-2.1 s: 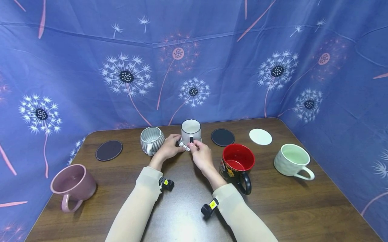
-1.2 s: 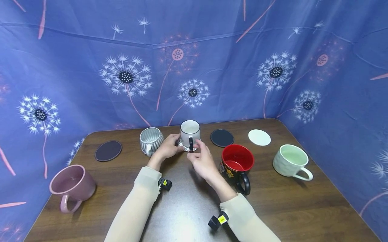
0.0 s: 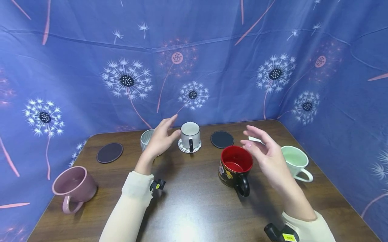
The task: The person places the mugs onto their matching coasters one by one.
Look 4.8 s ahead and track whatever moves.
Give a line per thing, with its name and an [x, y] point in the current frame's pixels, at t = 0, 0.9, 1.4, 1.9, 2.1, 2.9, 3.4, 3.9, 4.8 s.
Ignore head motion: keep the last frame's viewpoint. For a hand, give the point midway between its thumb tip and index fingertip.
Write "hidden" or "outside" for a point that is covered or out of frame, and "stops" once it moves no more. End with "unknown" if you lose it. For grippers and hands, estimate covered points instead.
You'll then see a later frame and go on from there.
left hand: [182, 123] [215, 129] [226, 135] [223, 135] [223, 136] [220, 139] stops
right hand: [251, 135] [263, 144] [262, 153] [264, 159] [265, 161] [264, 165] [254, 176] [247, 185] [244, 188]

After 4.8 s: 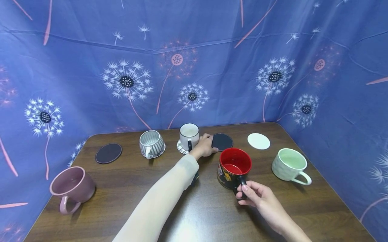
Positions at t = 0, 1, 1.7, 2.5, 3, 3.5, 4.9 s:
black mug with red interior: [234, 170] [235, 169] [238, 146] [231, 132] [228, 131] [227, 131] [226, 134]
right hand: [244, 190] [249, 187] [251, 164] [241, 143] [238, 141] [236, 141] [234, 143]

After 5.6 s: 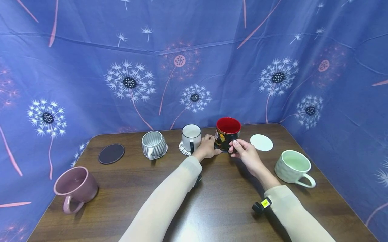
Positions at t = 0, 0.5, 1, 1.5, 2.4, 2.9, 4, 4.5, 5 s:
left hand: [222, 145] [222, 145] [222, 145] [222, 145] [221, 144] [224, 142] [268, 149] [265, 149] [263, 147]
right hand: [235, 144] [235, 144] [235, 144] [235, 144] [255, 142] [287, 151] [316, 162] [316, 166] [316, 168]

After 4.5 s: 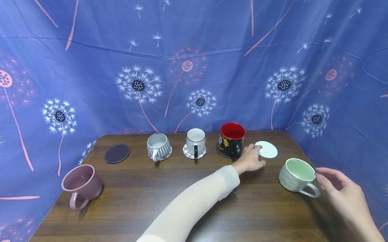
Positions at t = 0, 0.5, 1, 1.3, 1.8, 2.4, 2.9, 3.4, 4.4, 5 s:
pale green mug: [297, 175] [297, 175] [297, 175] [297, 175] [297, 175] [297, 175] [297, 173] [295, 172] [288, 151] [279, 139]
right hand: [322, 175] [321, 177] [320, 175] [321, 177] [325, 182] [316, 190] [315, 192] [313, 191] [305, 167] [294, 151]

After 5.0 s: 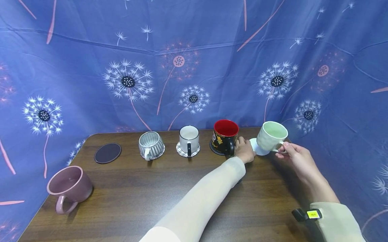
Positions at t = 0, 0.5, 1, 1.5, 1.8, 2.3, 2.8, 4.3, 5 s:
pale green mug: [272, 136] [268, 134] [265, 137] [264, 138] stops
left hand: [257, 149] [257, 149] [256, 149] [256, 149] [256, 149] [256, 149] [256, 148] [236, 163] [176, 155]
right hand: [287, 147] [280, 143] [278, 145] [276, 146] [275, 147] [275, 147] [276, 146] [266, 156] [227, 173]

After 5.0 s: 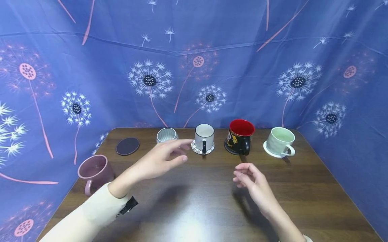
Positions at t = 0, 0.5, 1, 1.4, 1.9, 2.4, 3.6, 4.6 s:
left hand: [193, 150] [126, 132] [102, 134] [102, 141] [112, 145] [118, 146] stops
right hand: [241, 171] [233, 179] [228, 179] [224, 179] [190, 186] [175, 189] [96, 200] [94, 193]

